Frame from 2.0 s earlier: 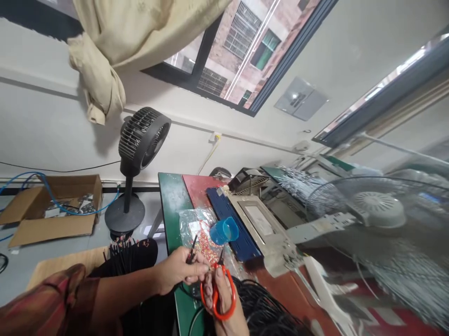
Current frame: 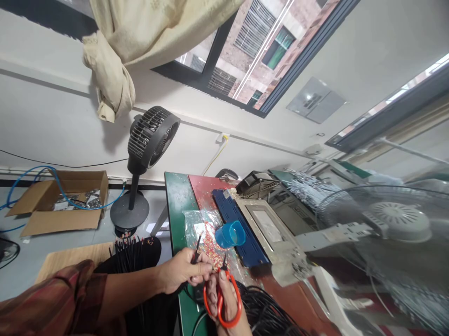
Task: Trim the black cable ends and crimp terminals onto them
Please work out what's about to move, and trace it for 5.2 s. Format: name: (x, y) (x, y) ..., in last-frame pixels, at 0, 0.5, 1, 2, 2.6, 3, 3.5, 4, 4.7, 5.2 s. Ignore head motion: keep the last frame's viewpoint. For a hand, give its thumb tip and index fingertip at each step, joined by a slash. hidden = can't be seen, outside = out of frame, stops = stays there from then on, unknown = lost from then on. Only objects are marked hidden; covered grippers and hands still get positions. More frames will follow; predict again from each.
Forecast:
red-handled scissors: (223, 290) (221, 291) (221, 290) (223, 290) (202, 285) (271, 287) (259, 245) (254, 242) (316, 232) (302, 231)
small bunch of black cables: (195, 258) (196, 258) (195, 257) (187, 256) (189, 262) (184, 249) (189, 252) (192, 252) (198, 255) (199, 257)
left hand: (215, 267)/(208, 273) (215, 270)/(209, 272) (213, 269)/(207, 271) (207, 257)/(203, 257) (208, 256)/(207, 265) (199, 245)/(198, 255) (198, 250)/(200, 256) (201, 247)/(206, 259) (207, 251)/(209, 266) (207, 252)/(206, 267)
right hand: (220, 272)/(212, 294) (219, 271)/(211, 291) (218, 271)/(212, 290) (209, 275)/(210, 274) (202, 288)/(194, 275) (247, 271)/(253, 265) (247, 236)/(249, 254) (243, 236)/(244, 250) (298, 224)/(300, 233) (290, 224)/(297, 231)

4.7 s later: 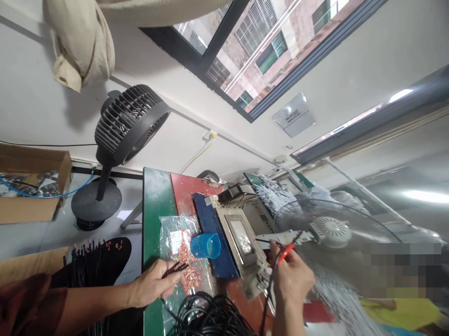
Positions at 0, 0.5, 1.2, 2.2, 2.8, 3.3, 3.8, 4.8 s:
red-handled scissors: (285, 251) (270, 244) (268, 244) (266, 244) (266, 245) (266, 246) (274, 256) (214, 297)
left hand: (181, 272)/(181, 285) (181, 272)/(178, 285) (183, 272)/(178, 286) (183, 272)/(179, 286) (183, 272)/(178, 286) (182, 272)/(177, 286) (182, 273)/(179, 287) (192, 283)/(192, 287)
right hand: (271, 242)/(270, 248) (262, 238)/(266, 242) (261, 239)/(264, 242) (259, 238)/(262, 242) (259, 239)/(263, 242) (259, 239)/(262, 243) (258, 245)/(256, 251) (212, 292)/(210, 286)

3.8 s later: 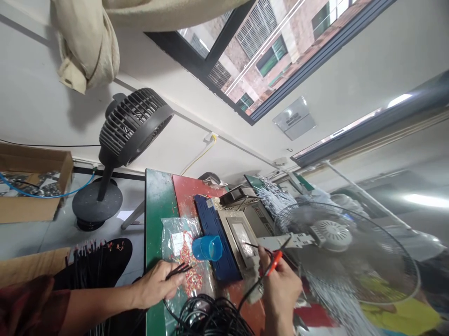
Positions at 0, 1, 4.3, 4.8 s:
red-handled scissors: (276, 259) (216, 299) hidden hidden
small bunch of black cables: (173, 273) (171, 278) (161, 265) (160, 265)
left hand: (185, 275)/(181, 289) (196, 285)/(195, 289) (182, 278)/(181, 262) (181, 278)/(181, 264)
right hand: (260, 248)/(258, 254) (214, 294)/(212, 289) unknown

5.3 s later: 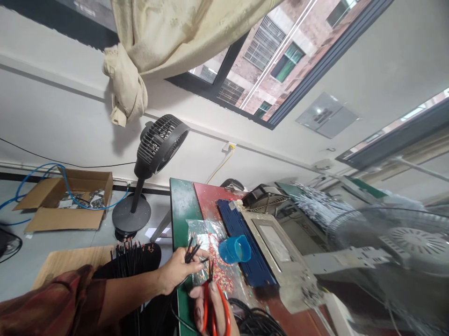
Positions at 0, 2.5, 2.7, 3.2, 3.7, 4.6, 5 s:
red-handled scissors: (212, 298) hidden (234, 302) (233, 310) (237, 307) (221, 302) (224, 304)
small bunch of black cables: (189, 257) (188, 281) (186, 279) (194, 277) (190, 262) (198, 255) (200, 255)
left hand: (208, 266)/(208, 257) (211, 292)/(205, 284) (208, 296)/(202, 292) (215, 298)/(207, 300) (216, 271)/(209, 273) (213, 267)/(206, 276) (219, 268)/(213, 272)

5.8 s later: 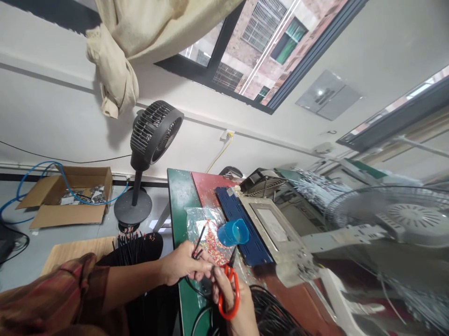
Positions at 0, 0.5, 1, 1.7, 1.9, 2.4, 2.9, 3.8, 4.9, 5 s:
red-handled scissors: (229, 286) (228, 287) (228, 290) (226, 292) (225, 294) (226, 288) (228, 284) (201, 284) (261, 245) (259, 244)
small bunch of black cables: (196, 254) (197, 255) (198, 256) (197, 258) (197, 260) (197, 251) (197, 252) (189, 250) (196, 245) (196, 244)
left hand: (217, 266)/(215, 270) (218, 265)/(211, 278) (217, 269)/(208, 280) (215, 272)/(212, 280) (215, 279)/(213, 284) (216, 265)/(213, 264) (216, 267)/(212, 263) (208, 254)/(209, 250) (199, 243)/(206, 245) (199, 240)/(202, 246)
right hand: (216, 267)/(213, 285) (223, 269)/(220, 290) (223, 272)/(219, 289) (222, 276)/(218, 293) (220, 275)/(218, 294) (224, 268)/(216, 292) (220, 265)/(214, 283) (202, 283)/(194, 269) (250, 234)/(252, 252) (249, 233)/(250, 248)

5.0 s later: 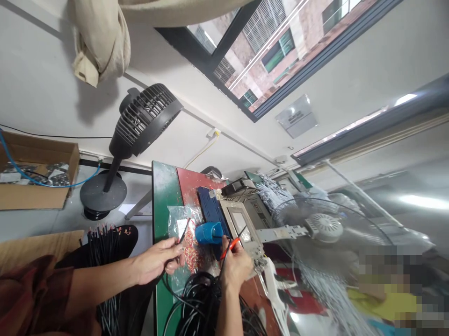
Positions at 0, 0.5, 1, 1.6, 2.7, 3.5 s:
red-handled scissors: (232, 245) (233, 244) (248, 236) (265, 227) stops
small bunch of black cables: (177, 245) (183, 245) (187, 248) (182, 253) stops
left hand: (184, 246)/(185, 249) (187, 246)/(185, 254) (189, 249)/(186, 258) (191, 252)/(185, 261) stops

